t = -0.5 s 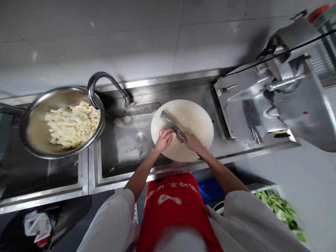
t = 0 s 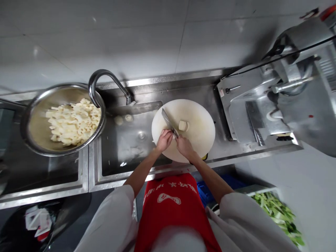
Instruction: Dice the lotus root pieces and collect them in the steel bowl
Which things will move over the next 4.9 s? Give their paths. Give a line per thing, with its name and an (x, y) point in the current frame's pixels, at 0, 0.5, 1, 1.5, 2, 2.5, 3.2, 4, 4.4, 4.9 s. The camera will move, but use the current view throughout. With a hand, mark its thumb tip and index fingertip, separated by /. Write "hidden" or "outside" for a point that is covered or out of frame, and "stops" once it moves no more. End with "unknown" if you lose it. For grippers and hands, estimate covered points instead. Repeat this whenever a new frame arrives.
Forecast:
steel cleaver: (170, 125) (190, 129) (174, 133) (179, 126) (170, 135) (178, 131) (181, 127) (199, 133) (184, 146) (177, 136)
peeled lotus root piece: (171, 133) (173, 139) (169, 141) (162, 141) (167, 141) (171, 139) (172, 140) (173, 138) stops
left hand: (172, 136)/(174, 135) (175, 144)/(174, 135) (169, 144)/(170, 143) (164, 143)/(165, 142) (171, 145)/(172, 144) (174, 142)/(175, 141) (176, 141)/(176, 137) (181, 141)/(179, 136) (176, 140)/(177, 139) (176, 140)/(177, 139)
right hand: (178, 139)/(178, 139) (195, 147)/(197, 147) (182, 147)/(183, 148) (184, 146)/(186, 146) (176, 152)/(177, 152) (185, 149)/(187, 149) (187, 143)/(188, 143) (204, 150)/(205, 151) (192, 163)/(193, 164) (184, 153)/(184, 153)

